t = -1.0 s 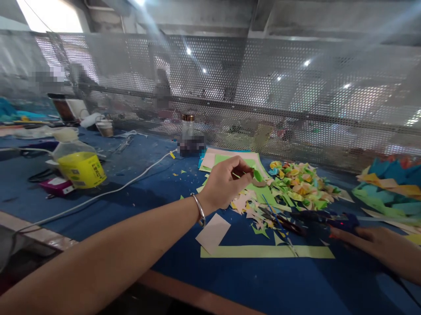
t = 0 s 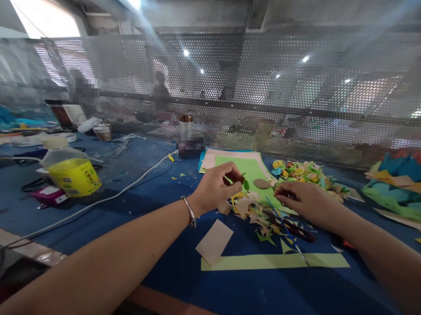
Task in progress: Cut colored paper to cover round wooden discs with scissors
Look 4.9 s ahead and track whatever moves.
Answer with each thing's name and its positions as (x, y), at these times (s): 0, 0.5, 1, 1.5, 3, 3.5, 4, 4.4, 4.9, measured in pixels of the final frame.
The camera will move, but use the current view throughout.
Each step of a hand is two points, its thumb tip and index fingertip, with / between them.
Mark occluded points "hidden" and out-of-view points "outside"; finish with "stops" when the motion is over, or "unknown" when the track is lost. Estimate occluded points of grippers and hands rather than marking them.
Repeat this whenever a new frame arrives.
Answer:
small folded green paper ornament: (245, 184) (247, 187) (250, 191) (250, 191) (258, 210) (258, 210) (259, 208) (261, 202) (261, 202)
left hand: (240, 187)/(240, 184) (242, 189)/(241, 187) (244, 193)/(244, 191) (244, 193)/(243, 191) (247, 211)/(253, 213) (248, 212)/(254, 214) (249, 210)/(255, 210) (253, 204)/(254, 203) (260, 206)/(254, 200)
right hand: (277, 195)/(278, 202) (278, 202)/(275, 206) (269, 209)/(262, 214) (267, 210)/(261, 215) (267, 212)/(265, 218) (267, 212)/(266, 218) (265, 209)/(266, 214) (265, 207)/(262, 203) (267, 204)/(264, 199)

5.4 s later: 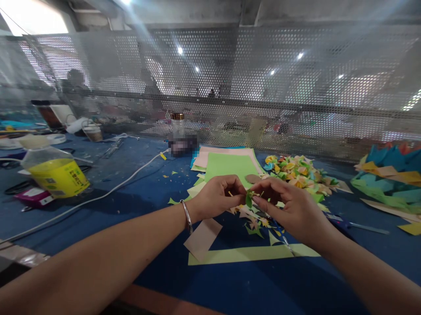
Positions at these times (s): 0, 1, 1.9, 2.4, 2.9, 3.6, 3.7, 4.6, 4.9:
small folded green paper ornament: (249, 199) (249, 202) (249, 191) (251, 191) (249, 189) (250, 196) (250, 197) hidden hidden
left hand: (247, 200)/(242, 197) (245, 207)/(244, 202) (244, 196)/(241, 194) (241, 197)/(246, 198) (243, 194)/(244, 196) (244, 203)/(245, 202) (244, 204)/(246, 203) (229, 178)/(227, 178) (216, 186)/(217, 188)
right hand: (254, 197)/(252, 195) (256, 199)/(255, 201) (256, 197)/(250, 183) (256, 196)/(252, 183) (256, 198)/(252, 182) (258, 202)/(254, 198) (258, 204)/(255, 201) (299, 163)/(303, 167) (261, 191)/(264, 198)

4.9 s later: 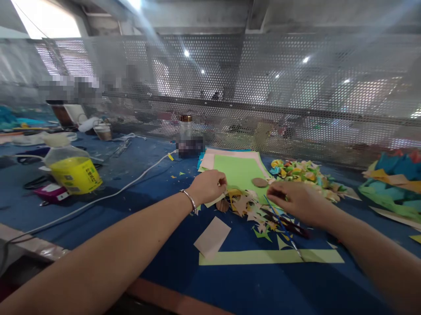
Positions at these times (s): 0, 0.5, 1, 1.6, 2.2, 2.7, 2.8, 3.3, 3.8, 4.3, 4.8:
pink paper rectangle: (212, 237) (212, 237) (212, 237) (212, 237) (212, 237) (212, 241) (222, 236) (260, 202) (259, 193) (254, 186) (253, 186)
round wooden disc: (222, 206) (222, 206) (222, 206) (222, 206) (225, 203) (237, 204) (240, 204) (255, 205) (262, 204) (255, 196) (255, 197)
pale green paper rectangle: (214, 200) (211, 197) (211, 197) (203, 200) (198, 192) stops
left hand: (224, 187)/(224, 190) (215, 191)/(208, 181) (212, 192)/(209, 187) (218, 186)/(215, 191) (233, 210)/(228, 203) (219, 244)/(222, 229) (232, 234)/(228, 222) (261, 207)/(251, 196) (263, 208)/(254, 204) (258, 197)/(247, 192) (255, 188)/(248, 193)
right hand: (269, 195)/(271, 201) (266, 205)/(270, 211) (268, 207)/(271, 212) (276, 204)/(279, 211) (262, 213)/(264, 220) (267, 205)/(270, 213) (267, 204)/(270, 212) (261, 200)/(265, 212) (264, 196)/(263, 204) (262, 204)/(262, 174) (260, 206)/(254, 193)

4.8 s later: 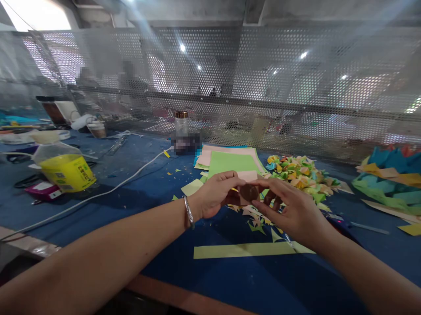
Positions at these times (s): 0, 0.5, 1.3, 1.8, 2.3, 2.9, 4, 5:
pink paper rectangle: (247, 181) (246, 180) (249, 177) (252, 181) (247, 179) (245, 175) (247, 176) (245, 167)
round wooden disc: (249, 192) (249, 193) (249, 191) (252, 195) (248, 192) (244, 188) (247, 189) (250, 183)
dark-handled scissors: (284, 218) (284, 218) (284, 218) (284, 218) (284, 218) (276, 214) (276, 196) (267, 183)
left hand: (249, 183)/(243, 188) (247, 180)/(240, 186) (255, 193)/(239, 181) (264, 198)/(248, 184) (254, 194)/(250, 190) (250, 190)/(247, 189) (253, 191)/(252, 187) (258, 182)/(255, 181)
right hand: (255, 201)/(249, 188) (256, 202)/(250, 188) (257, 200)/(252, 185) (257, 192)/(263, 201) (265, 190)/(268, 198) (282, 212)/(283, 216) (280, 203)/(288, 205) (259, 186)/(263, 190)

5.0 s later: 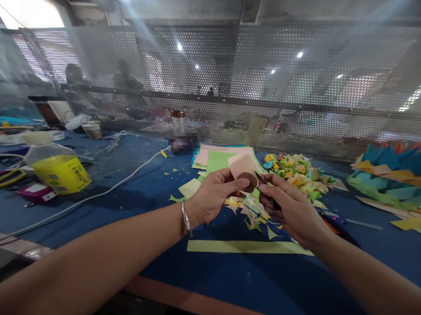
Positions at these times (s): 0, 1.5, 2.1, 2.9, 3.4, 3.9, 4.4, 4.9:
pink paper rectangle: (241, 166) (239, 166) (246, 166) (252, 168) (252, 172) (254, 175) (256, 176) (257, 176)
left hand: (254, 181)/(251, 180) (249, 181)/(247, 179) (247, 180)/(242, 182) (246, 181)/(245, 183) (245, 183)/(246, 186) stops
right hand: (255, 185)/(259, 188) (260, 182)/(264, 195) (261, 182)/(263, 194) (261, 183)/(265, 197) (259, 183)/(262, 197) (258, 184)/(263, 199) (258, 185)/(260, 198) (257, 185)/(257, 197)

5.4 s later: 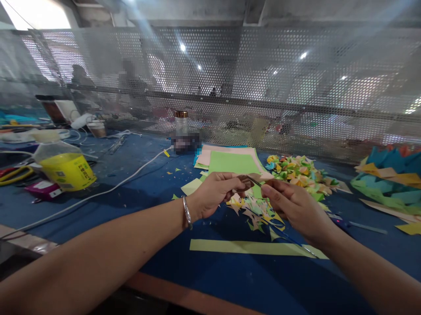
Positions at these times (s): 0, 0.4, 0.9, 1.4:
pink paper rectangle: (262, 177) (263, 178) (252, 186) (250, 188)

